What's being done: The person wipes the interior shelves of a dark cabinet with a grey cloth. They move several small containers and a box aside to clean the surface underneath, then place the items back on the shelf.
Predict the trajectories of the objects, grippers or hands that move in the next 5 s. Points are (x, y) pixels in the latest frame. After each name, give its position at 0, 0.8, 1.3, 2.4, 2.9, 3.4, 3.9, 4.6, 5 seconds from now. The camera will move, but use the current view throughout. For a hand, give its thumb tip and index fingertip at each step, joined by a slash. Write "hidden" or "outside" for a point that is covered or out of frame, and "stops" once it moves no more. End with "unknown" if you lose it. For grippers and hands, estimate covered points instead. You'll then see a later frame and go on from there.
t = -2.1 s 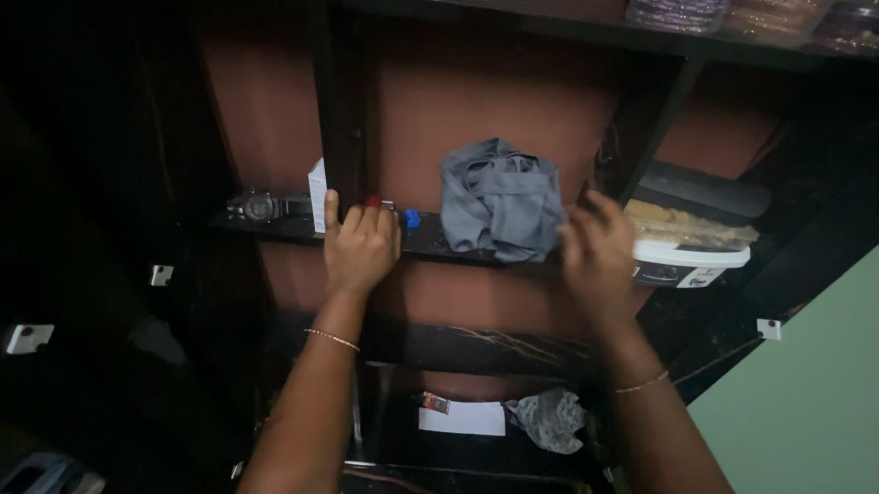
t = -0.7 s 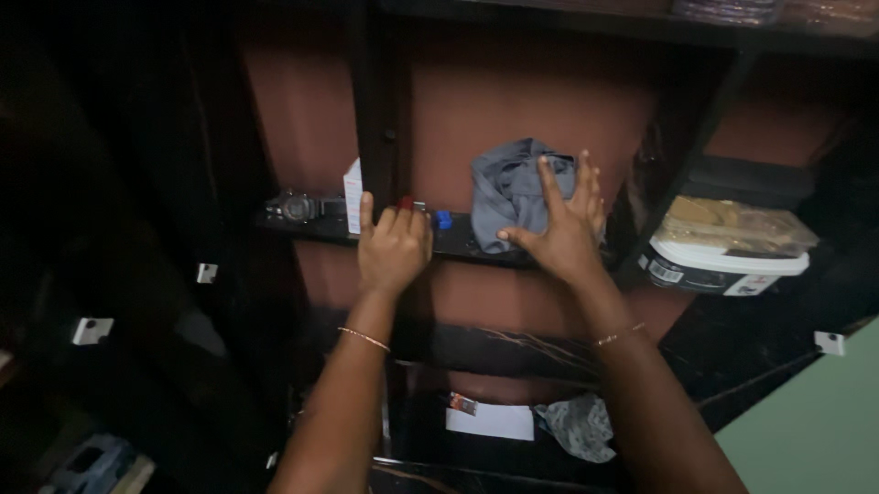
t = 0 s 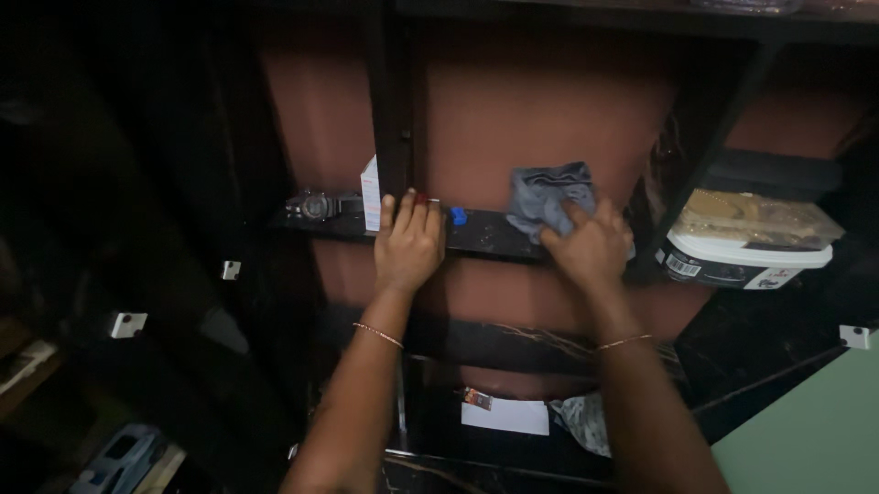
small red and blue trinkets: (442, 211) (447, 208) hidden (447, 192) (459, 200) hidden hidden hidden hidden
left hand: (439, 215)/(430, 201) (484, 224)/(469, 210) (474, 218)/(477, 198) (447, 190)/(453, 179) (462, 213)/(462, 203) (456, 209)/(456, 199) (476, 204)/(483, 193) unknown

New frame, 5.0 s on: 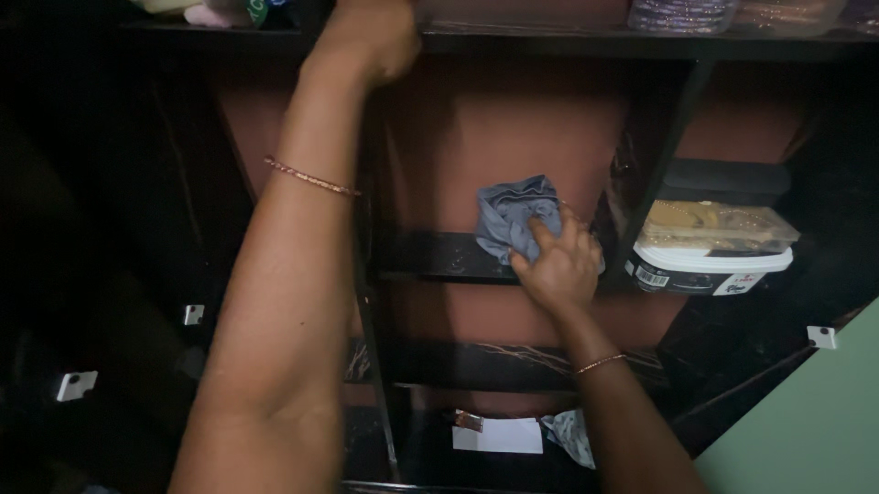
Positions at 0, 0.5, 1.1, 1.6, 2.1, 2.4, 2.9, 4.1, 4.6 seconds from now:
grey cloth: (519, 218) (520, 216) (518, 218) (493, 227) (418, 221) (436, 226) (511, 221) (435, 235) (515, 230)
left hand: (398, 29)/(399, 28) (434, 8)/(423, 26) (416, 91)/(399, 37) (365, 184)/(330, 142) (363, 190)/(332, 155) (362, 187)/(329, 154) (358, 193)/(325, 160) (359, 210)/(331, 174) (349, 208)/(322, 173)
right hand: (513, 255)/(533, 220) (513, 254)/(531, 219) (513, 258)/(530, 223) (486, 262)/(503, 227) (398, 265)/(405, 226) (429, 268)/(441, 234) (509, 259)/(532, 235) (417, 277)/(438, 243) (517, 263)/(542, 237)

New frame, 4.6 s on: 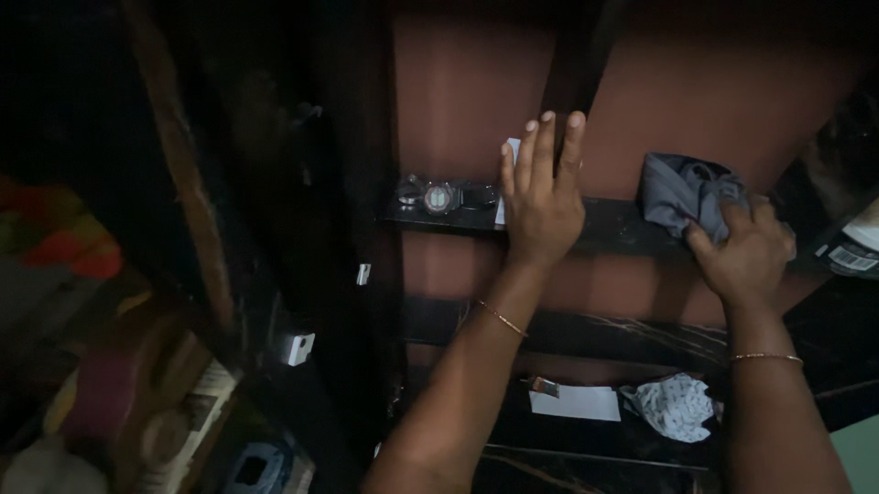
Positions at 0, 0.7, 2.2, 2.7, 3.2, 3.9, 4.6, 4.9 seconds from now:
grey cloth: (691, 195) (605, 179) (594, 103) (576, 179) (579, 159) (573, 181) (706, 195) (714, 195)
small white carton box: (507, 178) (507, 178) (507, 178) (507, 178) (507, 178) (522, 172) (588, 160) (674, 196)
left hand: (573, 159)/(577, 117) (577, 161)/(571, 117) (551, 220)/(534, 183) (487, 247)/(490, 213) (466, 199)/(434, 163) (521, 211)/(531, 154) (584, 212)/(618, 167) (660, 242)/(703, 211)
right hand: (691, 230)/(723, 204) (604, 211)/(625, 193) (547, 135)/(602, 96) (547, 209)/(591, 180) (577, 185)/(593, 174) (587, 186)/(578, 168) (749, 211)/(756, 184) (739, 210)/(759, 181)

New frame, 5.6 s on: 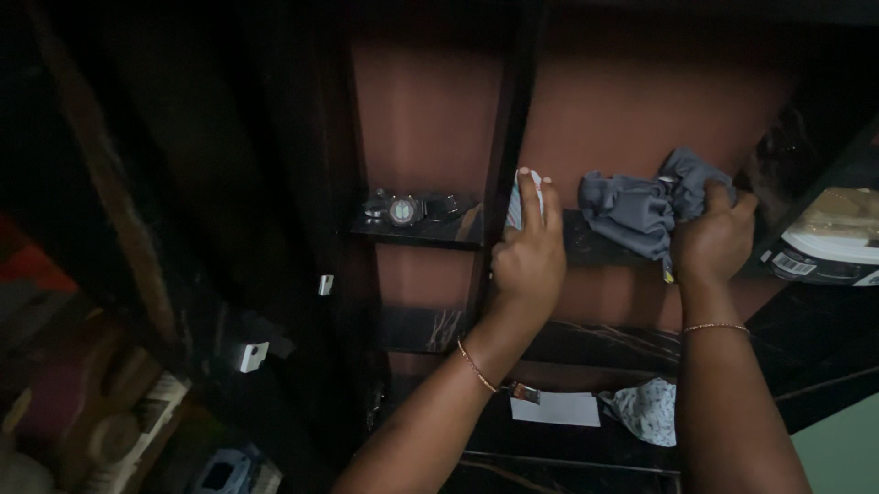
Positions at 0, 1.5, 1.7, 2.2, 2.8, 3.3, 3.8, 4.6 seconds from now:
large black wristwatch: (404, 211) (414, 152) (487, 179) (585, 223) (577, 223) (557, 217) (548, 222) (548, 222)
left hand: (537, 220)/(537, 178) (431, 186)/(413, 157) (504, 217)/(489, 188) (591, 252)/(598, 223) (580, 246)/(574, 243) (572, 253)/(568, 232) (424, 187)/(421, 170) (443, 201)/(433, 199)
right hand: (685, 219)/(706, 189) (693, 224)/(711, 191) (694, 223)/(712, 193) (687, 216)/(711, 189) (706, 217)/(714, 190) (712, 218)/(711, 194) (714, 223)/(717, 195) (718, 224)/(719, 198)

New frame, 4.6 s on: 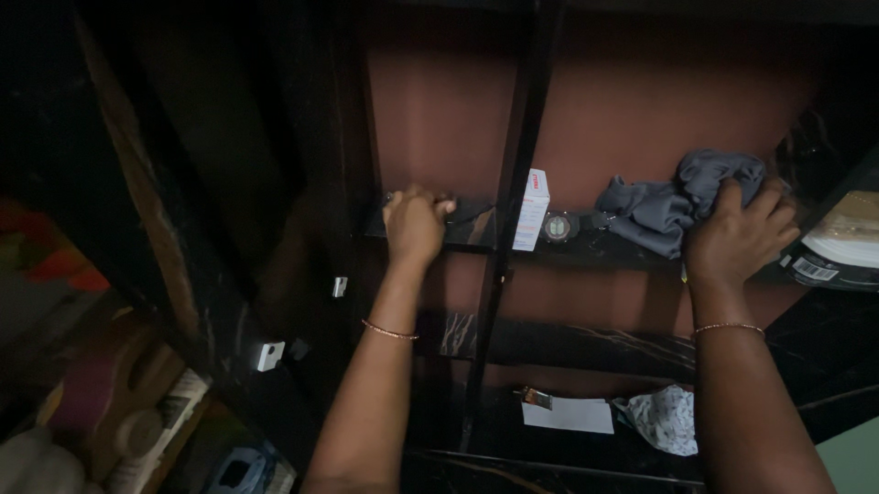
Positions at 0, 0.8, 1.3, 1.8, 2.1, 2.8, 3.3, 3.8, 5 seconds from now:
grey cloth: (676, 203) (674, 204) (672, 203) (671, 203) (687, 206) (713, 263) (605, 333) (472, 403) (408, 233)
small thin-strap wristwatch: (396, 209) (580, 261) (576, 244) (594, 247) (598, 248) (582, 248) stops
short black USB cable: (464, 217) (464, 217) (464, 217) (464, 217) (464, 217) (464, 217) (464, 217) (421, 223) (226, 177)
left hand: (450, 202)/(441, 200) (618, 290)/(628, 273) (595, 274)/(603, 258) (587, 263)/(593, 245) (584, 269)/(594, 247) (584, 269)/(592, 245) (547, 278)/(568, 259) (447, 217)/(436, 208) (327, 190)/(335, 193)
right hand: (726, 225)/(727, 199) (725, 224)/(724, 198) (723, 221)/(724, 193) (723, 227)/(723, 195) (723, 233)/(727, 206) (697, 326)/(710, 312) (617, 363)/(616, 324) (509, 413)/(488, 363) (404, 227)/(404, 161)

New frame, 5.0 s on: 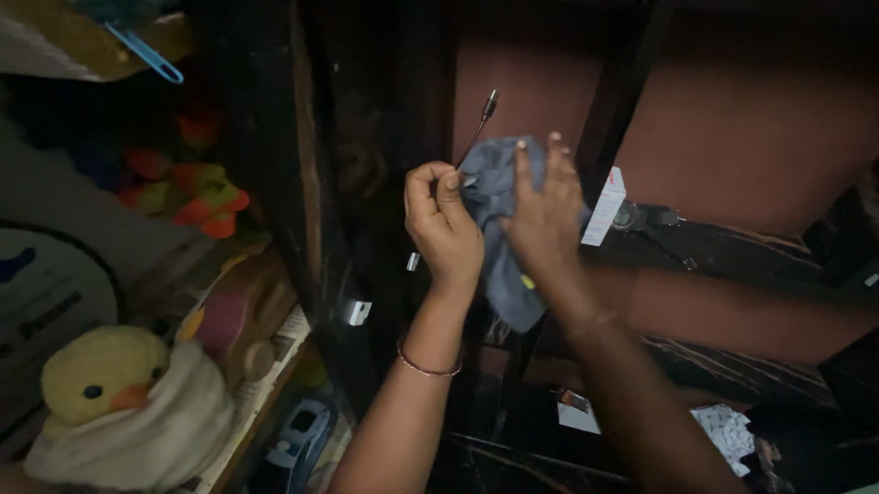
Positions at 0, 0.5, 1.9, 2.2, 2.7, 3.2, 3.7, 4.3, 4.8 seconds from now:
grey cloth: (505, 220) (497, 260) (521, 262) (515, 318) (564, 132) (535, 207) (531, 230) (537, 240) (536, 308)
short black USB cable: (475, 137) (490, 145) (528, 176) (483, 156) (448, 207) (477, 219) (469, 230) (506, 226) (539, 219)
left hand: (448, 170)/(452, 174) (457, 175)/(456, 178) (502, 190)/(500, 191) (492, 188)/(494, 177) (481, 181)/(483, 169) (491, 186)/(491, 176) (483, 191)/(483, 172) (500, 209)/(508, 181) (506, 209)/(514, 187)
right hand: (499, 214)/(512, 149) (460, 201)/(470, 188) (518, 294)/(511, 271) (530, 320)/(517, 280) (595, 107)/(581, 63) (497, 196)/(514, 180) (467, 198)/(476, 188) (484, 239)/(498, 217) (531, 332)/(523, 302)

